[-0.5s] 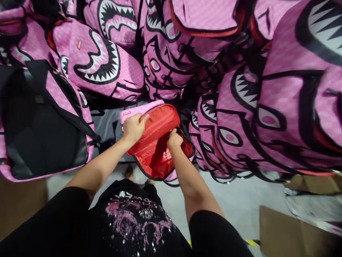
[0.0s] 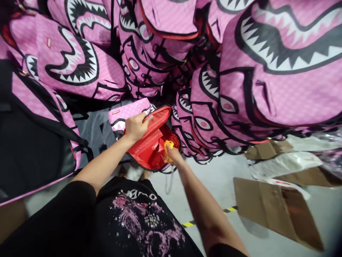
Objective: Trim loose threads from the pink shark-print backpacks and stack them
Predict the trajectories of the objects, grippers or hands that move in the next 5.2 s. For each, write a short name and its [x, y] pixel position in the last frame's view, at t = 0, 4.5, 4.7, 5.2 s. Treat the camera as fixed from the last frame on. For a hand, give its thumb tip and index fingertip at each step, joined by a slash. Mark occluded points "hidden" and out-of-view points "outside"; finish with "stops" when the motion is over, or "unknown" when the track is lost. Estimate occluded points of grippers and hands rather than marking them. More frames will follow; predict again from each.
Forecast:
yellow air blow gun with hose: [168, 148] [154, 180] [166, 184] [116, 159]
pink shark-print backpack: [142, 134] [163, 156] stops
pink shark-print backpack: [32, 136] [25, 223] [52, 185] [97, 177]
left hand: [179, 117]/[173, 123] [110, 102]/[107, 87] [128, 135]/[114, 120] [135, 173]/[107, 172]
right hand: [194, 141]/[190, 147] [165, 166]/[169, 158] [181, 171]/[181, 159] [125, 136]/[134, 135]

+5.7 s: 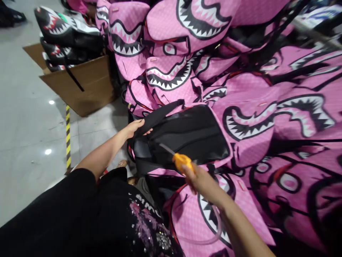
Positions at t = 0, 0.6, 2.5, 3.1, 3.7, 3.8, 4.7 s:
yellow air blow gun with hose: [182, 162] [183, 140] [160, 146] [161, 149] [156, 155] [158, 155] [146, 142]
pink shark-print backpack: [179, 139] [168, 138] hidden [185, 122] [188, 120] [189, 119] [190, 115]
left hand: [174, 119]/[177, 123] [185, 140]/[191, 137] unknown
right hand: [210, 159]/[208, 161] [211, 145]/[212, 151] [171, 174]/[176, 181] [171, 174]/[175, 179] [165, 180]/[166, 184] [162, 181]/[162, 184] [147, 166]/[148, 169]

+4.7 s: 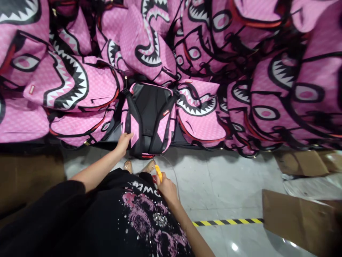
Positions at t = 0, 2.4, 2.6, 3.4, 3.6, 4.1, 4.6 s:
yellow air blow gun with hose: [159, 173] hidden hidden hidden [167, 132] [183, 157] [162, 141]
pink shark-print backpack: [149, 118] [169, 126] [164, 128] [149, 135] [150, 139] [149, 129] [153, 117]
left hand: [162, 134]/[161, 130] [192, 112]/[187, 116] [184, 105]/[180, 108] [185, 106]/[179, 111] [177, 101]/[173, 107] [185, 103]/[184, 106] [194, 101]/[185, 104]

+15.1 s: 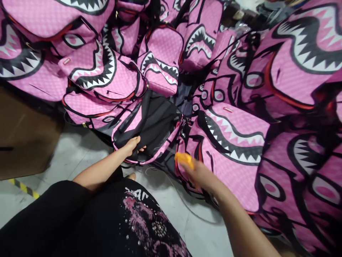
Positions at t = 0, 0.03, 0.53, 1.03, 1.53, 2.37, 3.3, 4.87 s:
yellow air blow gun with hose: [184, 159] [191, 153] [182, 145] [173, 132] [185, 143] [154, 149] hidden [152, 150]
pink shark-print backpack: [147, 130] [147, 129] [148, 124] [151, 120] [152, 120] [150, 116] [156, 116] [167, 104]
right hand: [209, 162]/[211, 163] [211, 159]/[215, 159] [205, 151]/[210, 153] [194, 140]/[200, 142] [202, 153]/[207, 156] [179, 168]/[185, 164] unknown

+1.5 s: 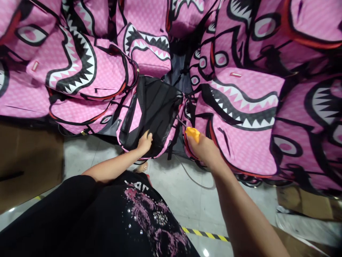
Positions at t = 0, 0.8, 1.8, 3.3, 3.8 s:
yellow air blow gun with hose: [192, 133] [162, 146] hidden [162, 149] [157, 162]
pink shark-print backpack: [151, 118] [149, 114] [154, 113] [163, 97] [153, 107]
left hand: [181, 134]/[181, 130] [155, 129]/[156, 130] [154, 121]/[163, 127] [182, 143]/[191, 129] [176, 151]/[180, 148]
right hand: [214, 140]/[219, 141] [191, 157]/[196, 152] unknown

